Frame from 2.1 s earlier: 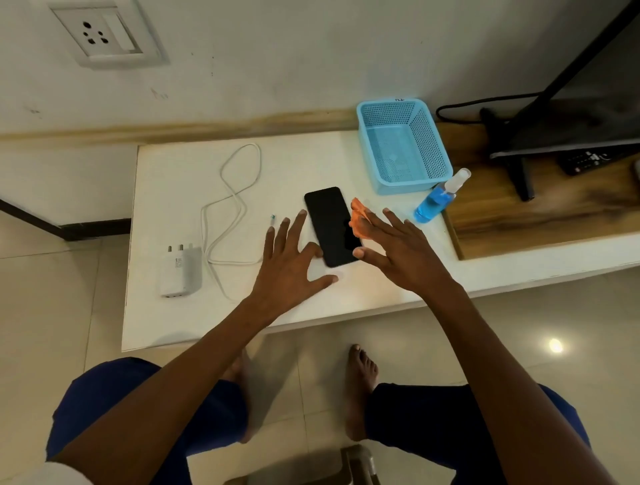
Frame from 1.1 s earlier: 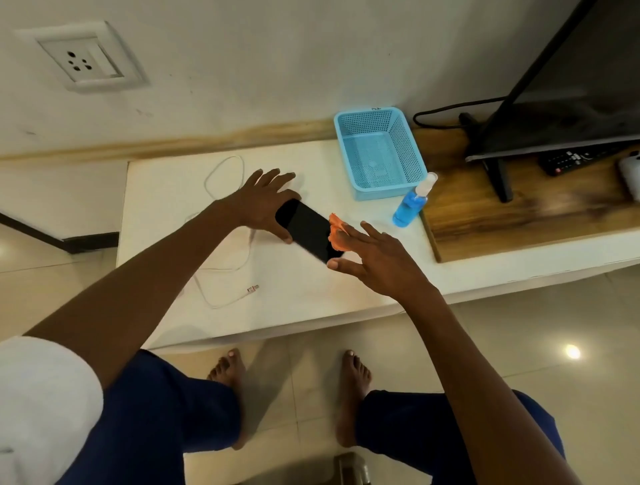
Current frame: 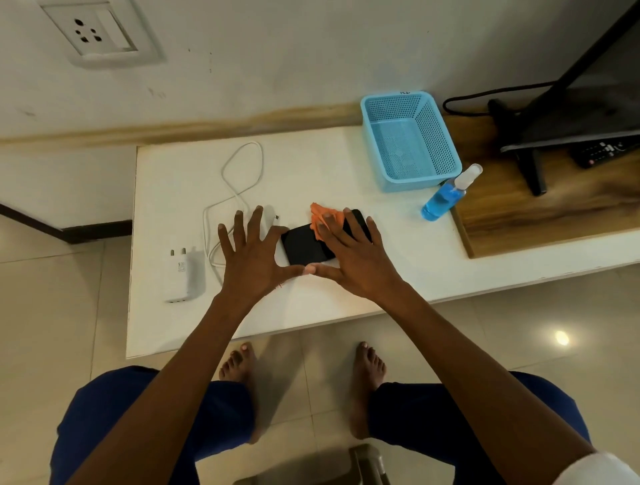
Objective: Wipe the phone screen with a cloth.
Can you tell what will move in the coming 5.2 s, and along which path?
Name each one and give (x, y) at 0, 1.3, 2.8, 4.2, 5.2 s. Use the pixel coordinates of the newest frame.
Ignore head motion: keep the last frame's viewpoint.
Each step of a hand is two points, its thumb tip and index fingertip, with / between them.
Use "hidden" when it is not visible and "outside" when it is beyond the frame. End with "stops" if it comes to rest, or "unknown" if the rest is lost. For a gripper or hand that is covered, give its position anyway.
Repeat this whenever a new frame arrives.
black smartphone: (318, 242) (322, 242) (323, 243) (322, 241) (329, 233)
orange cloth: (324, 218) (337, 246) (356, 212) (341, 235) (300, 227)
right hand: (309, 266)/(320, 222) (326, 296)/(333, 245) (340, 249)/(353, 207) (322, 288)/(334, 234) (288, 275)/(291, 229)

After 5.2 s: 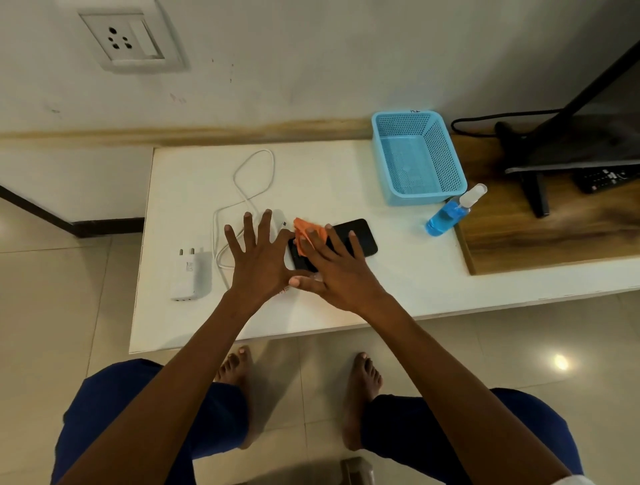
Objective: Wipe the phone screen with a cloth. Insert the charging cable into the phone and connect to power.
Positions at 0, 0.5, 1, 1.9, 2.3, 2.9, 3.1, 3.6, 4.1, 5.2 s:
black smartphone: (338, 241) (333, 244) (366, 230) (366, 230) (366, 230) (366, 230) (366, 230) (366, 230) (366, 230) (319, 235)
orange cloth: (308, 234) (352, 230) (360, 216) (362, 211) (365, 216) (432, 150) (426, 156) (413, 179) stops
left hand: (312, 272)/(286, 231) (313, 269)/(290, 229) (317, 228)/(316, 209) (359, 208)/(351, 209) (355, 223)/(356, 219) (381, 206)/(378, 186) (395, 229)/(391, 191) (395, 230)/(392, 190) (353, 201)/(362, 190) (232, 228)/(237, 223)
right hand: (293, 280)/(299, 235) (342, 261)/(347, 227) (377, 227)/(363, 210) (377, 206)/(376, 207) (383, 206)/(378, 206) (452, 135)/(450, 137) (435, 144)/(439, 147) (430, 179)/(433, 176) (405, 162)/(400, 165) (321, 252)/(337, 202)

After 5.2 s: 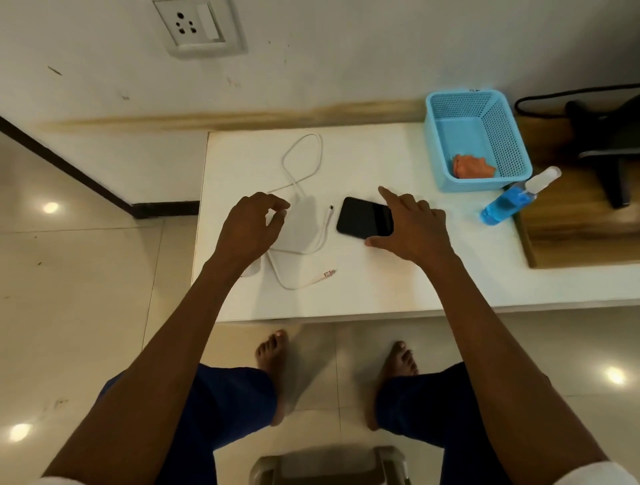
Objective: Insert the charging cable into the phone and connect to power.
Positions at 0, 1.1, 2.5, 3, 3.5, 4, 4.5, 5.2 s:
black smartphone: (372, 220) (365, 220) (365, 220) (364, 216) (363, 213) (350, 193) (322, 207) (275, 192)
white charging cable: (297, 187) (301, 189) (306, 210) (304, 209) (302, 198) (275, 238) (388, 232) (329, 245)
left hand: (282, 212)/(286, 207) (334, 219)/(326, 223) (331, 204)/(339, 214) (325, 203)/(338, 213) (320, 199)/(338, 210) (299, 179)/(338, 186) (276, 174)/(324, 163) (222, 179)/(273, 158)
right hand: (368, 239)/(386, 189) (383, 187)/(376, 194) (407, 220)/(396, 227) (405, 212)/(391, 212) (387, 214)/(377, 214) (387, 197)/(374, 192) (378, 196)/(359, 196) (358, 200)/(357, 194)

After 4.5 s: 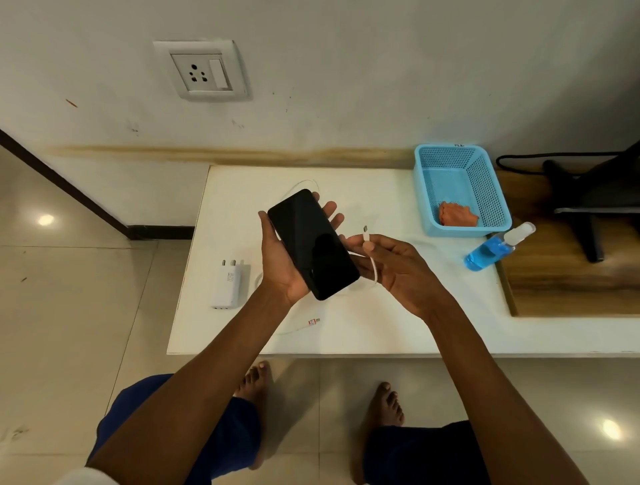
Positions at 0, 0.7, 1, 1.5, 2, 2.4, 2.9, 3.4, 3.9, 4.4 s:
black smartphone: (313, 244) (269, 227) (256, 226) (251, 222) (251, 221) (252, 222) (251, 221) (253, 220) (253, 220) (248, 218)
white charging cable: (375, 272) (318, 280) (301, 266) (292, 262) stops
left hand: (271, 211)/(317, 203) (218, 212)/(269, 195) (204, 216)/(252, 192) (199, 214)/(245, 190) (201, 213)/(245, 187) (202, 213)/(246, 188) (202, 210)/(245, 187) (204, 207)/(249, 187) (204, 207)/(251, 187) (199, 206)/(246, 184)
right hand: (365, 239)/(348, 237) (347, 240)/(346, 234) (326, 239)/(326, 235) (310, 238)/(313, 233) (306, 241)/(309, 235) (306, 245)/(310, 238) (300, 245)/(311, 229) (301, 245)/(308, 239) (301, 245)/(308, 240) (296, 246)/(307, 232)

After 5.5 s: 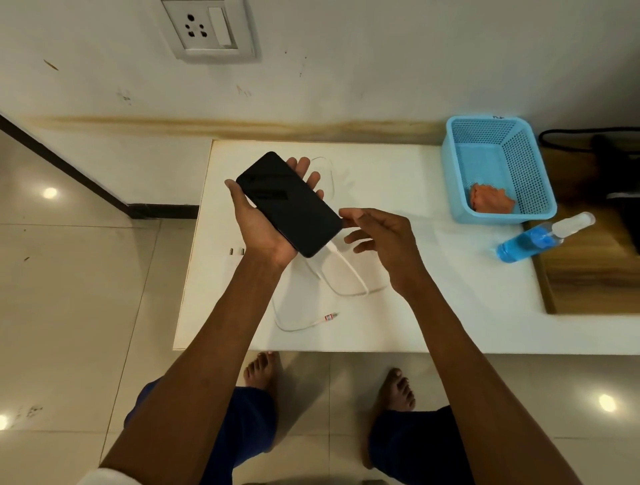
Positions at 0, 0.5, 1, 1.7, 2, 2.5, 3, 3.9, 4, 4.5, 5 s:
black smartphone: (289, 204) (320, 214) (367, 200) (369, 209) stops
white charging cable: (318, 273) (341, 285) (343, 287) (339, 289) (323, 290) (323, 290) (323, 290) (323, 290) (323, 290) (259, 300) (189, 319)
white power adapter: (236, 259) (236, 259) (236, 259) (236, 259) (236, 259) (236, 259) (236, 259) (223, 277) (214, 279) (180, 306) (153, 259)
left hand: (239, 179)/(295, 165) (276, 176)/(327, 175) (317, 184)/(341, 200) (323, 189)/(342, 205) (323, 190)/(340, 203) (326, 189)/(340, 198) (307, 192)/(319, 201) (251, 274)/(224, 252) (245, 271)/(218, 251) (221, 277)/(199, 261) (184, 230)/(187, 228)
right hand: (358, 209)/(344, 209) (360, 217)/(348, 214) (395, 213)/(389, 206) (401, 217)/(393, 215) (409, 211)/(392, 215) (420, 205)/(403, 213) (424, 191)/(397, 198) (277, 301)/(284, 295) (286, 320)/(296, 305) (306, 321)/(303, 314) (262, 237)/(255, 219)

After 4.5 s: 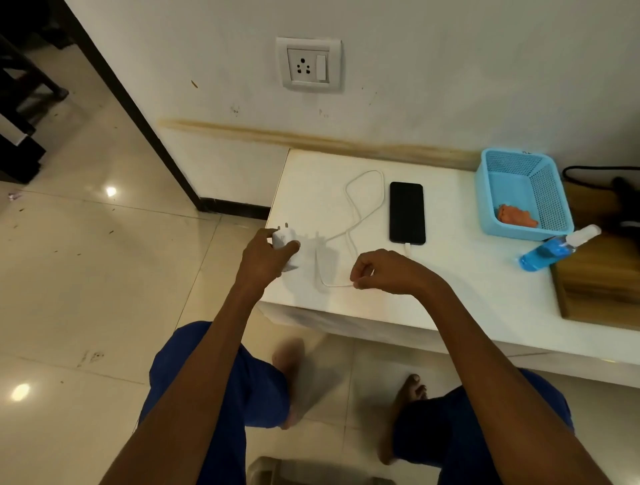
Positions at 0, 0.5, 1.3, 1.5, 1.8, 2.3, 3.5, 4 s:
white charging cable: (352, 228) (312, 229) (337, 201) (336, 198) (320, 220) (320, 220) (318, 217) (314, 216)
white power adapter: (284, 241) (275, 207) (276, 206) (281, 204) stops
left hand: (296, 241)/(278, 230) (276, 203)/(275, 203) (274, 192)/(280, 204) (276, 194)/(284, 205) (283, 196)/(286, 204) (283, 199)/(286, 203) (282, 201)/(281, 201) (280, 202)/(281, 200)
right hand: (355, 286)/(353, 281) (337, 210)/(331, 199) (308, 221)/(308, 214) (307, 220)/(307, 216) (316, 219)/(319, 212) (314, 220)/(316, 216) (313, 222)/(316, 221) (314, 221)/(318, 222)

